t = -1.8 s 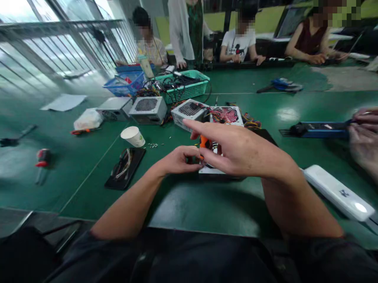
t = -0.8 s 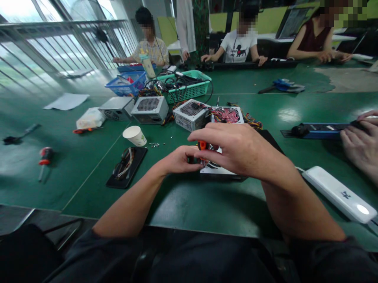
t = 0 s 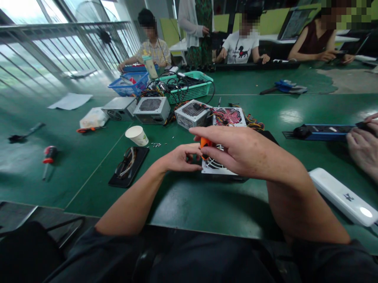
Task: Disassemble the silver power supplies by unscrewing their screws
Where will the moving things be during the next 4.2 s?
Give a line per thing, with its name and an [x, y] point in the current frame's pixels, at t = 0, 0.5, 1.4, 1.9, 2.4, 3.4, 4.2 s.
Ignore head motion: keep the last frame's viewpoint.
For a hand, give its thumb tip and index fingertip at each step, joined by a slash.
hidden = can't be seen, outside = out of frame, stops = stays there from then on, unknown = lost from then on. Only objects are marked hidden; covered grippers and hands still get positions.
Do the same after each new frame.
orange-handled screwdriver: [205, 144] [204, 145] [238, 127] [269, 144] [266, 135] [230, 122] [230, 128]
right hand: [205, 150]/[189, 136] [201, 153]/[194, 143] [231, 134]/[226, 116] [266, 147]/[260, 147] [258, 141]/[254, 130] [226, 127]/[224, 121] [227, 134]/[223, 131]

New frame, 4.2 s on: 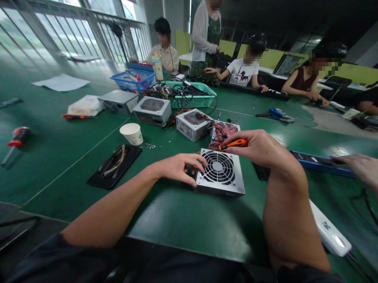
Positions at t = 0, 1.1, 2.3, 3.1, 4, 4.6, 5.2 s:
orange-handled screwdriver: [232, 144] [234, 153] [233, 143] [205, 132] [210, 135] [238, 119] [268, 123]
left hand: [196, 188]/[206, 175] [196, 188]/[205, 176] [196, 188]/[205, 176] [195, 188]/[205, 175] [196, 188]/[206, 175] [171, 139]/[172, 136] [174, 140]/[174, 141]
right hand: [228, 150]/[224, 146] [233, 157]/[226, 158] [226, 145]/[228, 143] [204, 134]/[200, 121] [209, 138]/[205, 126] [232, 125]/[236, 105] [257, 131]/[264, 106]

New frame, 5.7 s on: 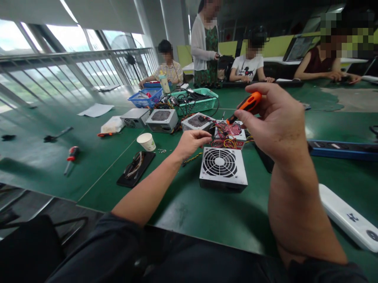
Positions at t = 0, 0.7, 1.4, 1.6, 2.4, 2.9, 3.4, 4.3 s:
orange-handled screwdriver: [244, 108] [226, 118] [218, 123] [214, 119] [211, 123] [212, 124] [209, 125] [209, 126]
left hand: [213, 140]/[211, 138] [210, 145]/[211, 143] [209, 144]/[209, 143] [208, 144]/[209, 144] [207, 147]/[208, 147] stops
right hand: [236, 113]/[241, 89] [222, 125]/[222, 105] [219, 130]/[211, 113] [214, 125]/[208, 105] [211, 122]/[207, 111] [213, 123]/[207, 112] [209, 125]/[203, 115] [203, 130]/[202, 121]

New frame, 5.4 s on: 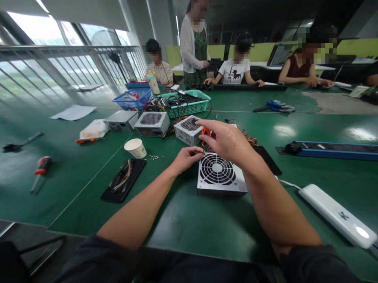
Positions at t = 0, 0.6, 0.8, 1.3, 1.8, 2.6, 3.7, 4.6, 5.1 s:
orange-handled screwdriver: [206, 134] [206, 136] [204, 136] [205, 135] [206, 136] [201, 135] [246, 143] [242, 166] [241, 160]
right hand: [202, 136]/[195, 124] [201, 134]/[198, 125] [203, 136]/[196, 124] [203, 135]/[196, 123] [205, 137]/[197, 126] [202, 139]/[193, 126] [241, 138]/[242, 133] [236, 176]/[232, 163] [235, 167]/[233, 157]

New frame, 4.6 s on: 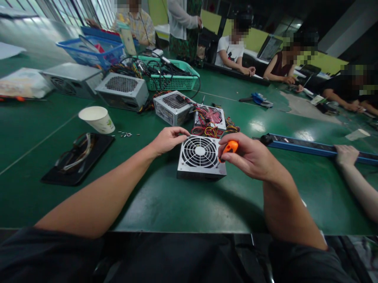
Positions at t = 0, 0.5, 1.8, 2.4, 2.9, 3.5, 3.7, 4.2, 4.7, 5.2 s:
orange-handled screwdriver: [229, 149] [229, 144] [247, 123] [234, 114] [224, 119] [223, 121] [232, 117] [244, 113] [237, 118] [231, 123]
left hand: [190, 138]/[190, 136] [190, 138]/[190, 137] [189, 138]/[191, 137] [189, 138]/[191, 137] [189, 138]/[191, 137] [188, 138]/[190, 137] [173, 129]/[175, 127] [130, 123]/[134, 122] [127, 137]/[133, 131] [140, 136]/[142, 135]
right hand: [222, 159]/[219, 146] [222, 150]/[221, 140] [241, 121]/[243, 110] [225, 117]/[230, 106] [218, 125]/[220, 112] [217, 125]/[219, 115] [223, 120]/[229, 110] [233, 120]/[240, 104] [229, 124]/[231, 110] [224, 130]/[225, 118]

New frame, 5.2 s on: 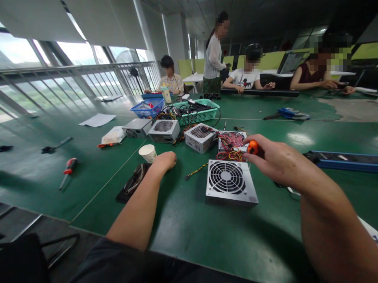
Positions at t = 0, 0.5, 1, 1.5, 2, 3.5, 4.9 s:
orange-handled screwdriver: [252, 149] [252, 150] [252, 150] [261, 146] [258, 146] [249, 173] [291, 148]
left hand: [174, 163]/[175, 162] [173, 163]/[176, 161] [172, 163]/[173, 163] [172, 161]/[173, 160] [209, 161]/[210, 160] [224, 178]/[223, 177] [245, 182]/[245, 179]
right hand: [246, 156]/[245, 144] [247, 157]/[244, 143] [248, 157]/[245, 145] [255, 153]/[252, 141] [250, 156]/[252, 144] [246, 183]/[238, 175] [278, 158]/[275, 144]

